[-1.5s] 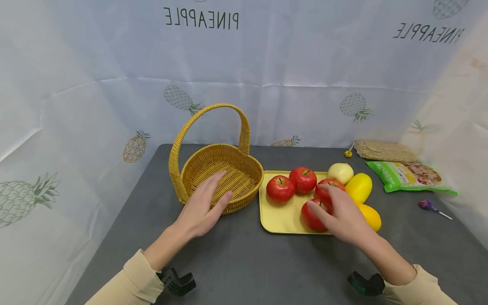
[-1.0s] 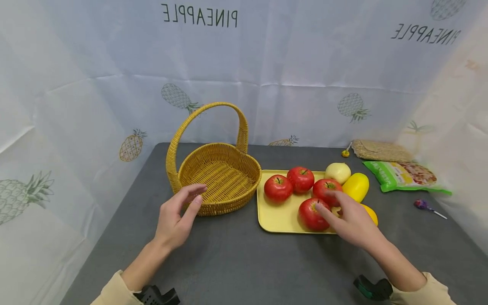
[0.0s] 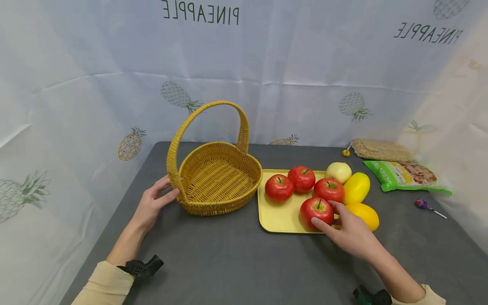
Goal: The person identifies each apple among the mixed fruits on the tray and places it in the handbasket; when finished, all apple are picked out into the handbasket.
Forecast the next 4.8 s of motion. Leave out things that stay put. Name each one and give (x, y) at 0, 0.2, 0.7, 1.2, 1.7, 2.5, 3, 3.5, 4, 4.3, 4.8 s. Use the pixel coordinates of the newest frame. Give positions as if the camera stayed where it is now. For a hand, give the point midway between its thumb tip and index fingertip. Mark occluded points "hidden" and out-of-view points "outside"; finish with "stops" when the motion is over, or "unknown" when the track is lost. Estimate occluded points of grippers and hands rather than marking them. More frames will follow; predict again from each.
red apple: (316, 213) (315, 213) (311, 214) (307, 210) (301, 200) (280, 183) (263, 172) (252, 169) (241, 166) (233, 167) (230, 163)
left hand: (178, 189) (179, 192) (181, 194) (182, 196) stops
right hand: (324, 214) (320, 213) (312, 213) (309, 209) (304, 198) (285, 182) (265, 170) (253, 166) (241, 163) (234, 164) (231, 159)

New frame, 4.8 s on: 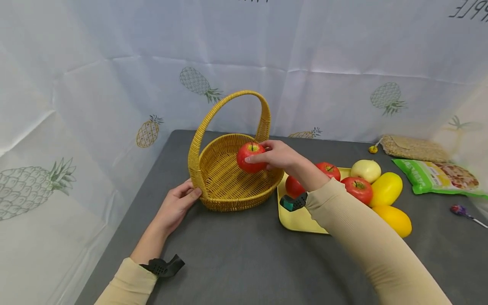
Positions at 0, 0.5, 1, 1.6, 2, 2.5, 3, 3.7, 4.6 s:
red apple: (252, 158) (250, 154) (248, 151) (238, 151) (236, 154) stops
right hand: (252, 154) (250, 151) (245, 148) (236, 148) (234, 149) (232, 151) (234, 148) (238, 144) (250, 161)

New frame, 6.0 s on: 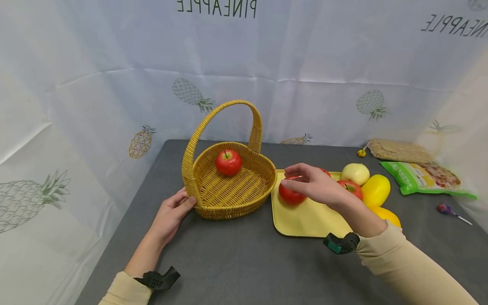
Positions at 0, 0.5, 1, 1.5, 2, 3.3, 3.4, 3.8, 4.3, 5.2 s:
right hand: (286, 179) (297, 181) (303, 185) (297, 186) (294, 186) (292, 193) (292, 195) (289, 197) (292, 198) (301, 192)

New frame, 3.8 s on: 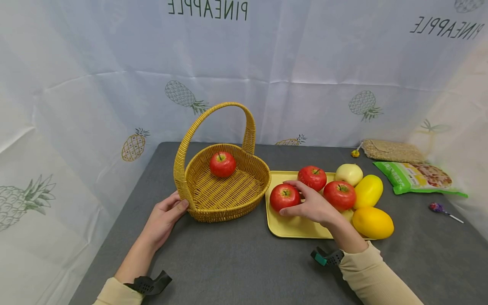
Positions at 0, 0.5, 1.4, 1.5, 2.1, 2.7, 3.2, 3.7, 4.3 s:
red apple: (284, 198) (287, 199) (294, 196) (292, 195) (290, 185) (276, 181) (276, 182) (261, 174) (240, 175)
right hand: (283, 199) (286, 199) (294, 193) (294, 190) (292, 181) (276, 177) (277, 178) (262, 171) (239, 172)

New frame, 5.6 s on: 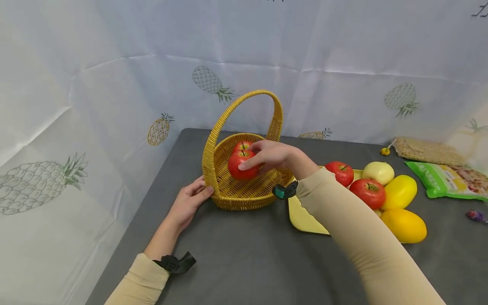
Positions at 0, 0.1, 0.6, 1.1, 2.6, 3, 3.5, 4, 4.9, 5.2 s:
red apple: (244, 165) (242, 166) (234, 170) (231, 174) stops
right hand: (243, 160) (241, 161) (233, 164) (229, 170) (238, 168) (254, 168) (292, 173) (317, 177) (353, 173) (363, 175)

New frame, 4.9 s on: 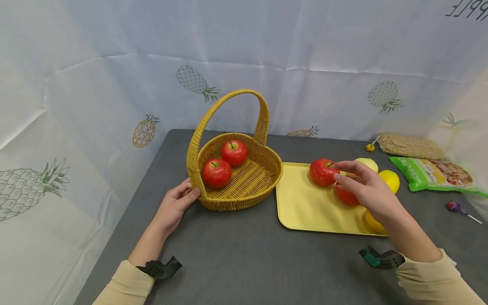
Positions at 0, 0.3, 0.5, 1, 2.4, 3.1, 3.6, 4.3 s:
red apple: (348, 192) (348, 192) (348, 192) (348, 192) (341, 198) (337, 198) (334, 198) (329, 198)
right hand: (338, 170) (348, 172) (356, 174) (360, 183) (342, 192) (339, 191) (339, 191) (332, 196)

